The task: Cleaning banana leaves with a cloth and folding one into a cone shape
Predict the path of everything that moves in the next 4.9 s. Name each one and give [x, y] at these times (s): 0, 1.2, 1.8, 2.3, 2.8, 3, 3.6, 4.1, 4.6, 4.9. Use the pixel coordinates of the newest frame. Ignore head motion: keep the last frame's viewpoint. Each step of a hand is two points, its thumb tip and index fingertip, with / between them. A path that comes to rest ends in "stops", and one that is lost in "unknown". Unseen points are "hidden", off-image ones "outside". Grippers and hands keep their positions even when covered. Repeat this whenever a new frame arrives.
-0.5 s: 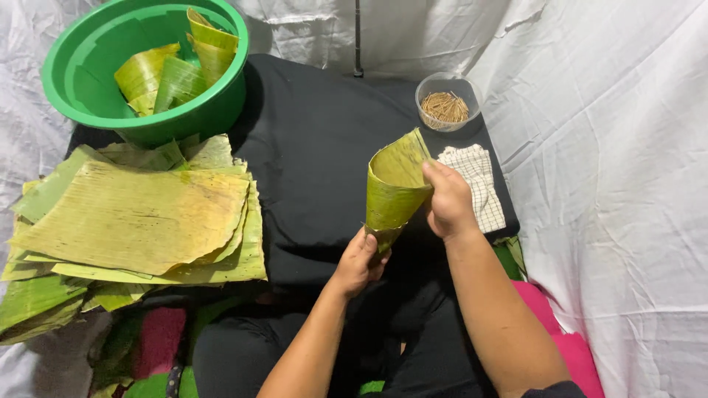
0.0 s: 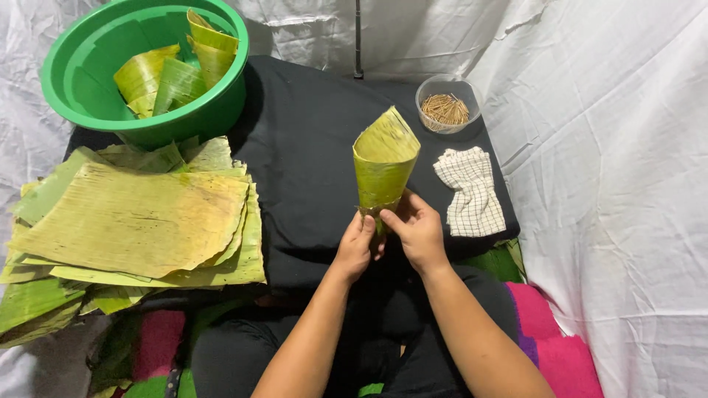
banana leaf cone: [384, 171] [391, 64] [398, 58] [404, 53] [412, 45] [416, 46] [415, 46] [412, 48] [417, 54] [416, 53]
left hand: [368, 216]/[385, 214] [380, 94]/[390, 94] [387, 91]/[396, 91] [391, 88]/[402, 88] [400, 86]/[400, 79] [404, 86]/[402, 78] [401, 85]/[402, 79] [395, 86]/[402, 80] [395, 93]/[408, 92] [394, 92]/[409, 88]
right hand: [377, 210]/[387, 188] [437, 111]/[441, 102] [440, 102]/[439, 99] [426, 95]/[422, 94] [420, 98]/[418, 101] [418, 99]/[420, 101] [420, 99]/[417, 96] [416, 93]/[416, 93] [415, 90]/[418, 93] [413, 89]/[414, 93]

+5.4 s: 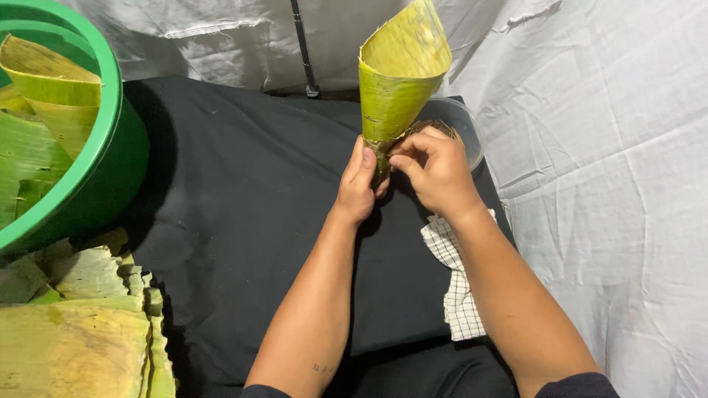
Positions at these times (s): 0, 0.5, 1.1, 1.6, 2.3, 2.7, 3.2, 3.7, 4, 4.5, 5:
banana leaf cone: [397, 88] [398, 91] [392, 90] [401, 89] [337, 88] [173, 104] outside [46, 110] [15, 118] outside outside
flat yellowish banana leaf sheet: [64, 354] [64, 354] [64, 354] [64, 354] [64, 354] [64, 354] [64, 354] [64, 354] [64, 354] [64, 354] [162, 269]
left hand: [365, 150]/[389, 134] [364, 152]/[390, 140] [359, 148]/[385, 133] [371, 153]/[386, 129] [326, 157]/[337, 139] [198, 188]/[188, 158] outside [50, 194]/[39, 177] outside outside outside
right hand: [389, 154]/[395, 154] [396, 144]/[408, 144] [398, 148]/[415, 139] [398, 144]/[414, 137] [327, 161]/[349, 123] [196, 195]/[208, 139] outside [113, 135]/[110, 116] [102, 145]/[86, 98] [121, 375]/[138, 329] [144, 327]/[152, 317]

